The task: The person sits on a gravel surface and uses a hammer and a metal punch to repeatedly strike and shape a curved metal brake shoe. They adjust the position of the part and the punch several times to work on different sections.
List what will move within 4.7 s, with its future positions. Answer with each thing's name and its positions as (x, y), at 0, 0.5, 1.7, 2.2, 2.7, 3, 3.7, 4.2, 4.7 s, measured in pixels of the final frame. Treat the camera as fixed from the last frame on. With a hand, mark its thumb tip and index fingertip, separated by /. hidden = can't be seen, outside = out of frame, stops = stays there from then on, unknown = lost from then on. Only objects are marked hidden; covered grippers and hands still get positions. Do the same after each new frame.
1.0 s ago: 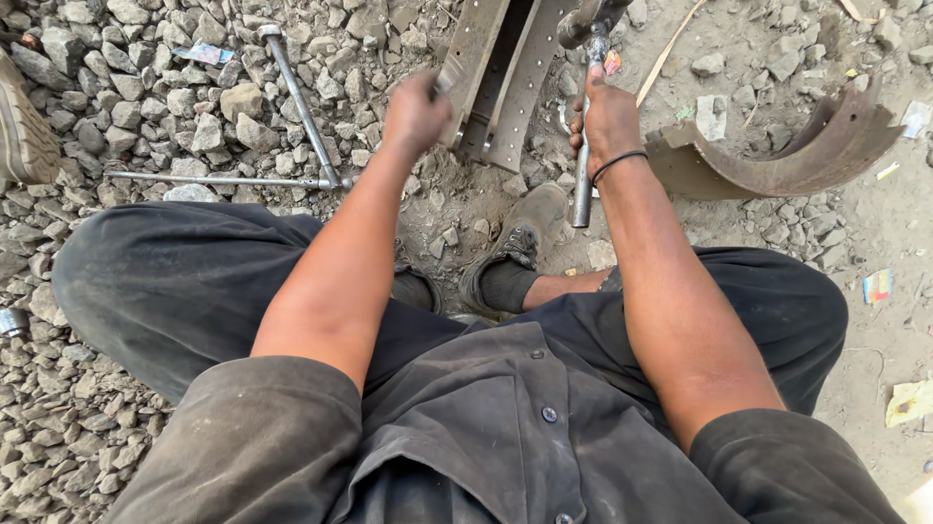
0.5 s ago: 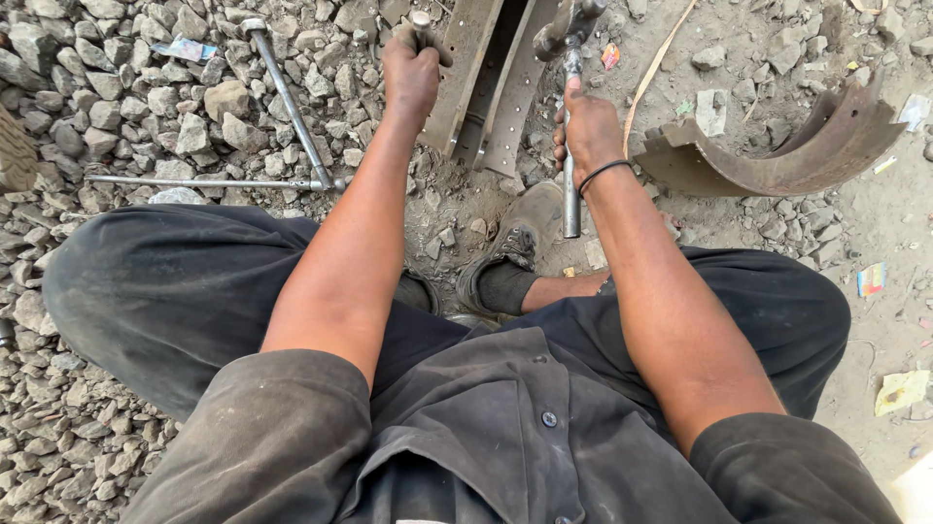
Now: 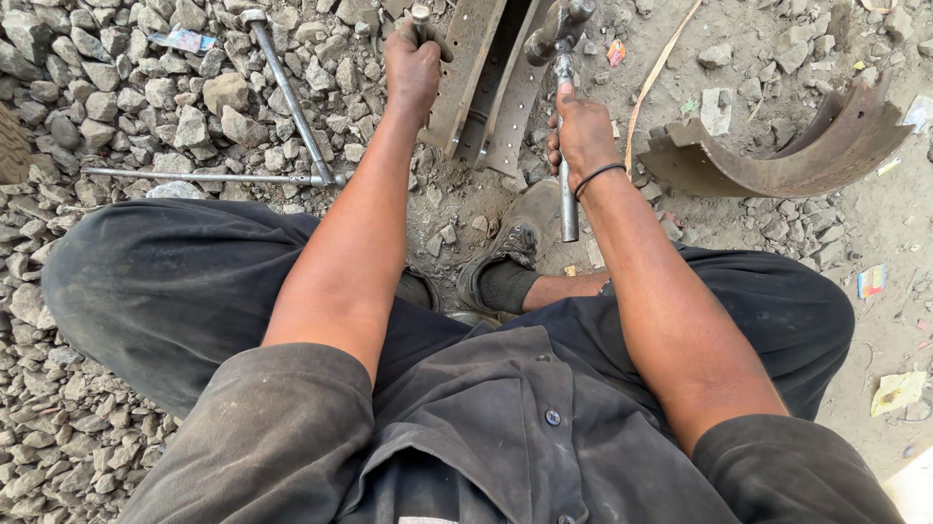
metal-handled hammer: (564, 93) (559, 95) (540, 89) (545, 75) (514, 103) (551, 83) (582, 88) (599, 97) (597, 100)
metal punch: (420, 26) (426, 28) (461, 67) (452, 66) (438, 74) (433, 62) (506, 26) (531, 70) (539, 69)
left hand: (433, 49)/(445, 45) (435, 48)/(446, 45) (457, 85)/(463, 85) (454, 83)/(460, 88) (448, 78)/(452, 73) (444, 76)/(454, 77) (517, 42)/(530, 34) (538, 91)/(547, 91) (545, 90)/(553, 91)
right hand: (565, 87)/(555, 119) (560, 88)/(551, 124) (541, 80)/(536, 122) (551, 60)/(535, 100) (511, 98)/(507, 126) (552, 75)/(544, 116) (585, 72)/(570, 107) (604, 79)/(585, 117) (602, 78)/(583, 119)

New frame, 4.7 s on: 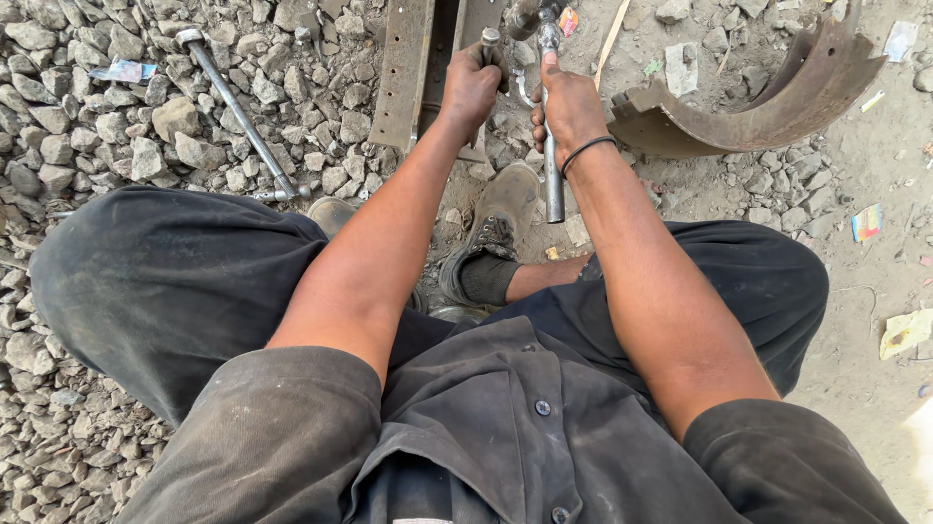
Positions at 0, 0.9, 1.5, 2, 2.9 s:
metal-handled hammer: (550, 73) (554, 100) (623, 87) (595, 93) (562, 118)
metal punch: (488, 48) (501, 87) (491, 94) (481, 90) (483, 86)
curved metal brake shoe: (434, 55) (434, 55) (434, 55) (461, 63) (471, 62)
left hand: (498, 70)/(506, 70) (502, 108)/(509, 108) (492, 114)/(498, 116) (482, 110)/(487, 109) (485, 107)/(494, 102)
right hand: (551, 49)/(538, 95) (553, 88)/(551, 126) (648, 32)/(608, 66) (615, 66)/(583, 104) (560, 104)/(552, 143)

